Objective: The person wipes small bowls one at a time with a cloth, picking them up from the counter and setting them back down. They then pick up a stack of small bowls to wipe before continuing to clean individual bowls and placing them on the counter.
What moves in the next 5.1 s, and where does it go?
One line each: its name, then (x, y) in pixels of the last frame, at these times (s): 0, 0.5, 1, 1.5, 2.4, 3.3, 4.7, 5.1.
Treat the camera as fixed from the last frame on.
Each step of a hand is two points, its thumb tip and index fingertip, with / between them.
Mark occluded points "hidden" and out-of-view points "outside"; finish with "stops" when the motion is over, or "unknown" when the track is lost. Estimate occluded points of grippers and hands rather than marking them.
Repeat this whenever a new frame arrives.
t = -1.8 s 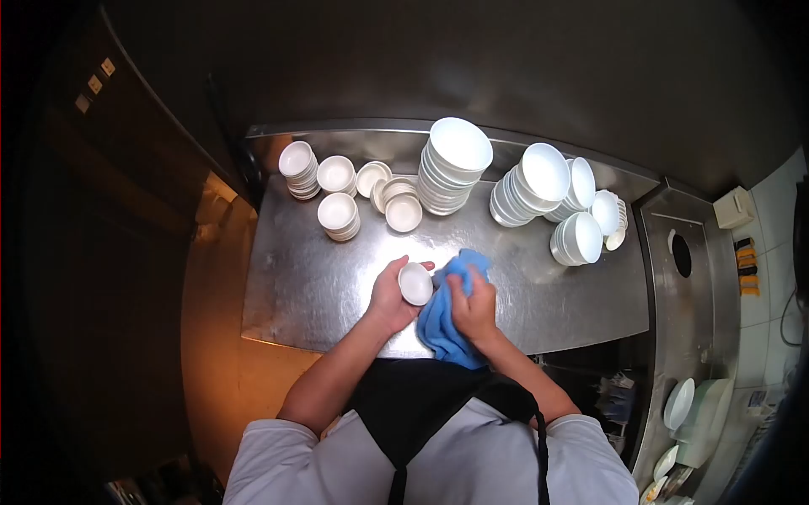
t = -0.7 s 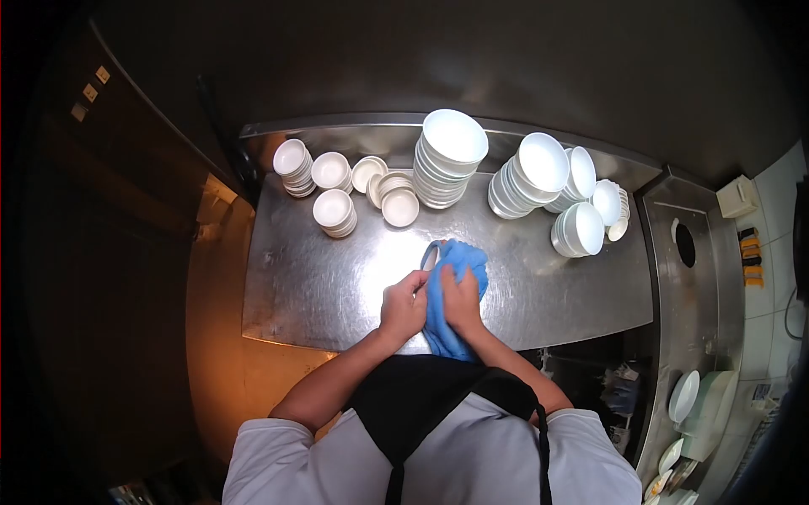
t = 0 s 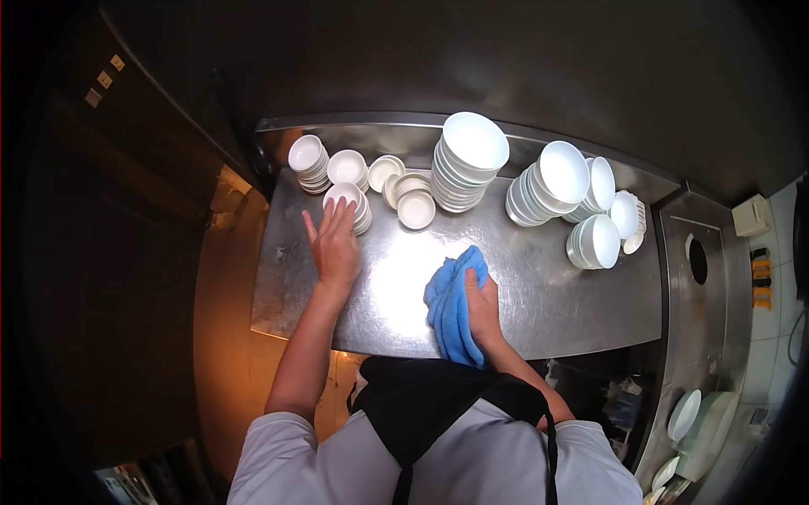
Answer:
blue cloth: (454, 304) (464, 302) (473, 301) (474, 303) (491, 298) (457, 298) (472, 299) (475, 302)
small white bowl: (412, 186) (416, 182) (425, 214) (430, 216) hidden (408, 279) (345, 203) (345, 203)
left hand: (349, 222)/(351, 205) (421, 203)/(418, 170) (432, 223)/(429, 205) (422, 222)/(409, 205) (454, 277)/(464, 267) (406, 256)/(435, 264) (426, 241)/(418, 216) (435, 225)/(431, 215)
right hand: (468, 269)/(456, 266) (480, 269)/(469, 264) (490, 271)/(479, 267) (495, 272)/(480, 271) (457, 254)/(461, 236) (412, 311)/(413, 281) (509, 254)/(492, 256) (502, 260)/(493, 257)

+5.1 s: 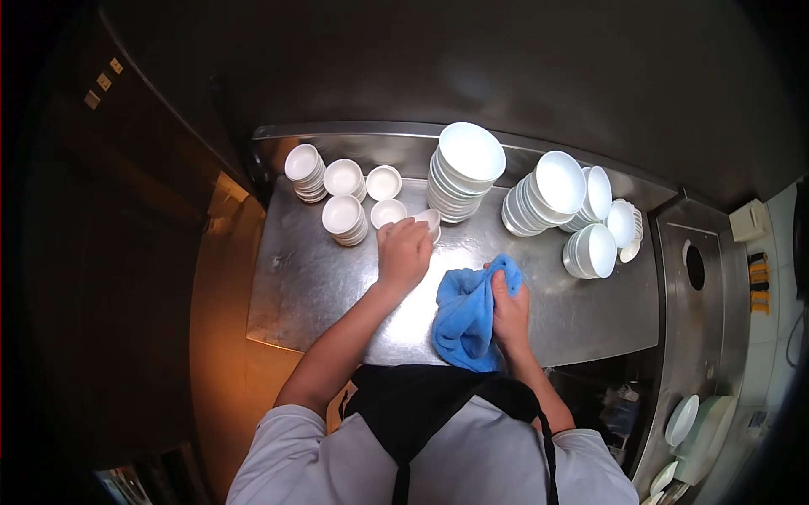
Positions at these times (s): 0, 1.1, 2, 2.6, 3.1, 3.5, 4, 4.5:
blue cloth: (470, 313) (450, 317) (456, 313) (473, 313) (447, 326) (445, 315) (459, 312) (460, 309)
small white bowl: (427, 223) (433, 270) (415, 303) (459, 286) (436, 270) (339, 211) stops
left hand: (431, 236)/(427, 226) (419, 272)/(429, 252) (411, 270)/(439, 279) (439, 292)/(448, 299) (434, 297)/(438, 288) (346, 234)/(347, 219) (425, 250)/(425, 236) (423, 252)/(424, 240)
right hand: (498, 271)/(488, 267) (459, 259)/(459, 253) (412, 335)/(418, 295) (490, 265)/(484, 256) (446, 278)/(432, 277) (464, 273)/(445, 274) (485, 267)/(467, 262) (494, 262)/(480, 257)

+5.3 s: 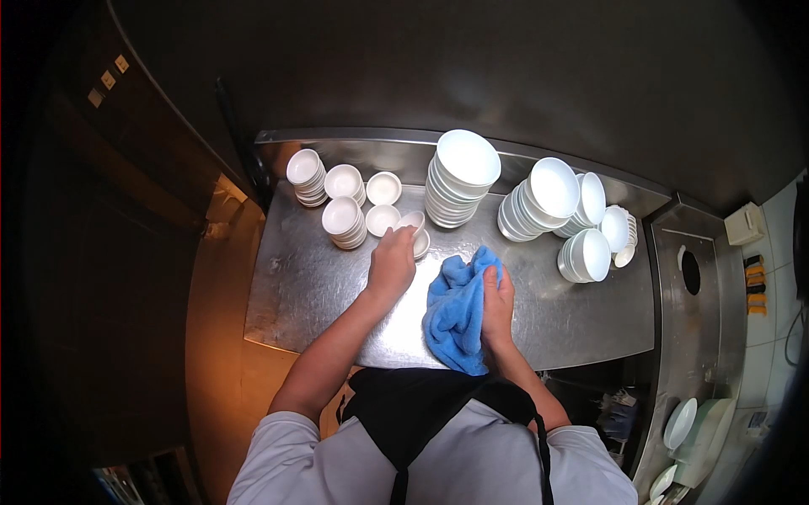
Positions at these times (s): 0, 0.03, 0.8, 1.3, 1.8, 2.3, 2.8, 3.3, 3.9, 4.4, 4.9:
blue cloth: (458, 311) (458, 310) (454, 311) (445, 309) (448, 314) (451, 319) (471, 314) (497, 311) (502, 309) (513, 310) (495, 312)
small white bowl: (410, 225) (411, 225) (447, 278) (416, 281) (413, 303) (417, 302) (331, 264) stops
small white bowl: (383, 188) (383, 188) (383, 188) (383, 188) (383, 188) (383, 188) (383, 188) (383, 188) (385, 188) (399, 210) (427, 238)
small white bowl: (382, 220) (382, 220) (382, 220) (382, 220) (382, 220) (382, 220) (382, 220) (390, 219) (456, 263) stops
left hand: (412, 238)/(413, 231) (411, 238)/(411, 232) (441, 295)/(443, 289) (407, 265)/(433, 267) (408, 274)/(434, 285) (405, 314)/(412, 309) (368, 287)/(358, 263) (439, 238)/(408, 213) (419, 208)/(397, 193) (416, 224)/(410, 221) (431, 254)/(431, 242)
right hand: (491, 266)/(478, 262) (491, 266)/(478, 261) (456, 263)/(453, 245) (416, 318)/(416, 294) (418, 334)/(413, 306) (476, 278)/(477, 272) (514, 279)/(513, 266) (535, 279)/(529, 272) (535, 278)/(529, 269) (553, 283)/(547, 274) (527, 282)/(524, 269)

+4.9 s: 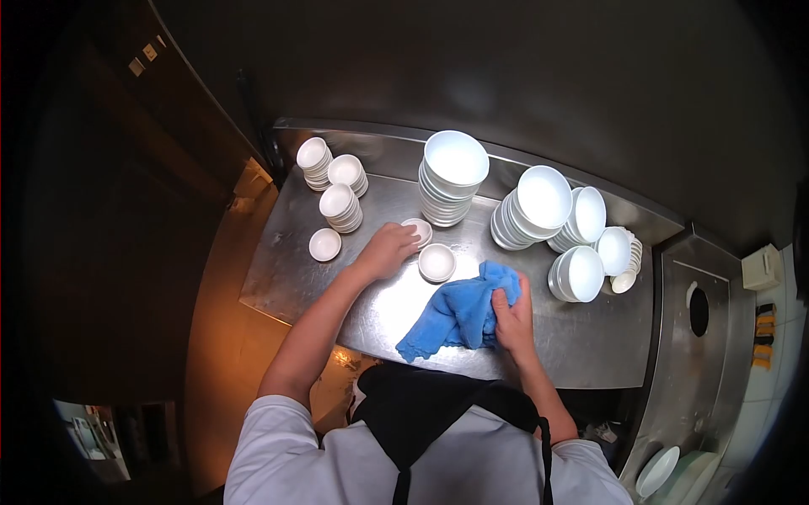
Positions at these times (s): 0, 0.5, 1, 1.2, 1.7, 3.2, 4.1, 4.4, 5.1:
blue cloth: (460, 312) (457, 295) (453, 316) (456, 305) (452, 309) (454, 311) (451, 290) (448, 299) (447, 309)
small white bowl: (416, 232) (450, 289) (443, 287) (432, 295) (411, 310) (323, 242) stops
small white bowl: (414, 232) (414, 232) (414, 232) (414, 232) (414, 232) (416, 233) hidden hidden (431, 274)
left hand: (415, 248)/(418, 236) (452, 299)/(463, 294) (426, 286)/(442, 273) (412, 274)/(427, 258) (412, 272)/(442, 278) (402, 256)/(408, 243) (448, 270)/(453, 268) (450, 281)/(451, 275) (416, 255)/(444, 254)
right hand: (496, 288)/(498, 274) (460, 269)/(463, 250) (468, 271)/(458, 263) (421, 309)/(432, 281) (417, 334)/(412, 298) (493, 276)/(494, 268) (437, 274)/(447, 247) (451, 275)/(459, 246) (434, 310)/(427, 289)

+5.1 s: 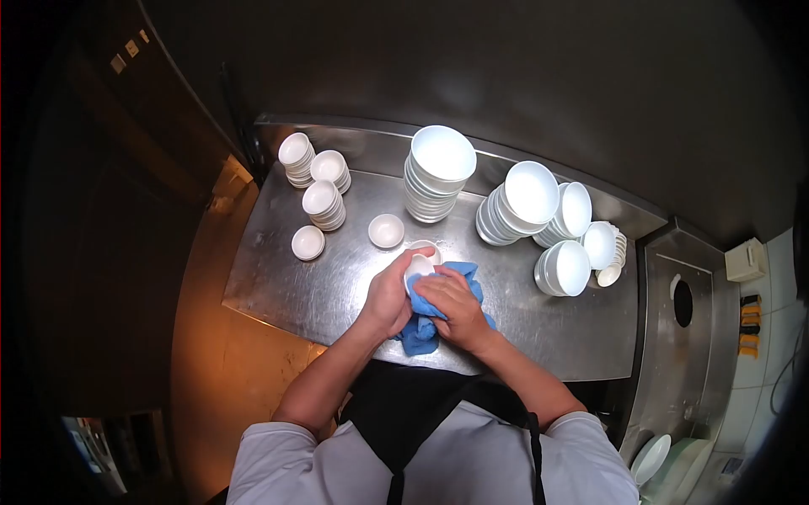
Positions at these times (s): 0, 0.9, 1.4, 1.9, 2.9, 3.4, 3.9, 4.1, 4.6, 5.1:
blue cloth: (437, 307) (446, 311) (447, 308) (436, 323) (481, 306) (451, 306) (447, 320) (453, 305) (451, 314) (444, 313)
small white bowl: (418, 271) (439, 279) (440, 280) (307, 243) stops
small white bowl: (386, 230) (386, 230) (386, 230) (386, 230) (382, 227) (434, 263) (423, 267) (415, 274) (397, 289) (434, 278)
left hand: (405, 252)/(433, 251) (432, 286)/(450, 280) (446, 306)/(453, 290) (331, 268)/(327, 250) (379, 241)/(385, 237) (435, 282)/(443, 278) (408, 264)/(416, 246) (388, 261)/(415, 253) (393, 259)/(425, 270) (425, 280)/(438, 275)
right hand: (425, 308)/(417, 287) (475, 260)/(466, 262) (465, 254)/(442, 253) (464, 279)/(449, 288) (500, 265)/(522, 254) (449, 257)/(443, 240) (442, 264)/(442, 250) (404, 308)/(405, 273) (405, 315)/(400, 294) (465, 256)/(453, 262)

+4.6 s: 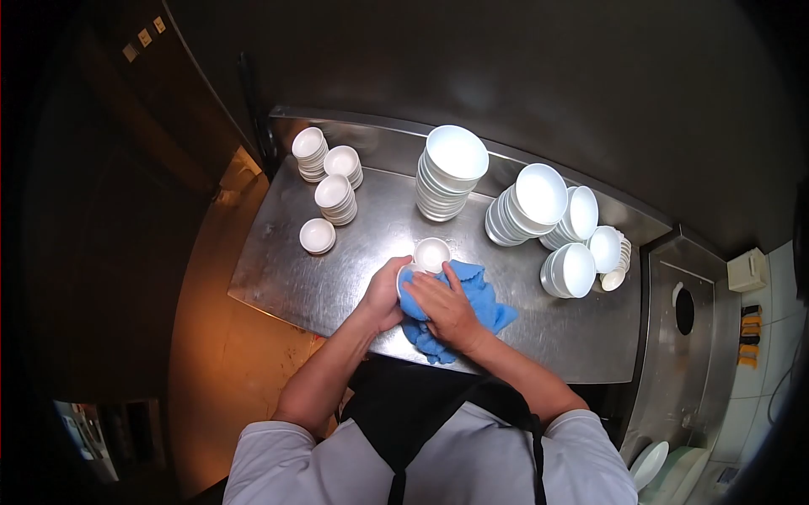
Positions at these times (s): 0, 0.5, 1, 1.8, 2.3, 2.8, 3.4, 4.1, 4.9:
blue cloth: (460, 309) (453, 309) (454, 304) (462, 303) (475, 297) (468, 303) (468, 304) (458, 311) (454, 310)
small white bowl: (407, 283) (445, 273) (312, 235) (318, 233) stops
small white bowl: (431, 254) (431, 254) (431, 254) (433, 253) (452, 257) (452, 285) (423, 280) (461, 275) (457, 282)
left hand: (404, 254)/(435, 266) (435, 275)/(448, 271) (318, 255)/(315, 242) (432, 278)/(434, 264) (446, 270)/(454, 258) (449, 295)/(456, 287) (410, 255)/(440, 259) (439, 274)/(455, 267) (451, 309)/(452, 294)
right hand: (414, 309)/(410, 288) (475, 253)/(463, 259) (495, 256)/(483, 261) (501, 274)/(499, 263) (465, 269)/(470, 254) (459, 262)/(454, 251) (435, 306)/(429, 284) (481, 258)/(472, 261) (472, 252)/(451, 267)

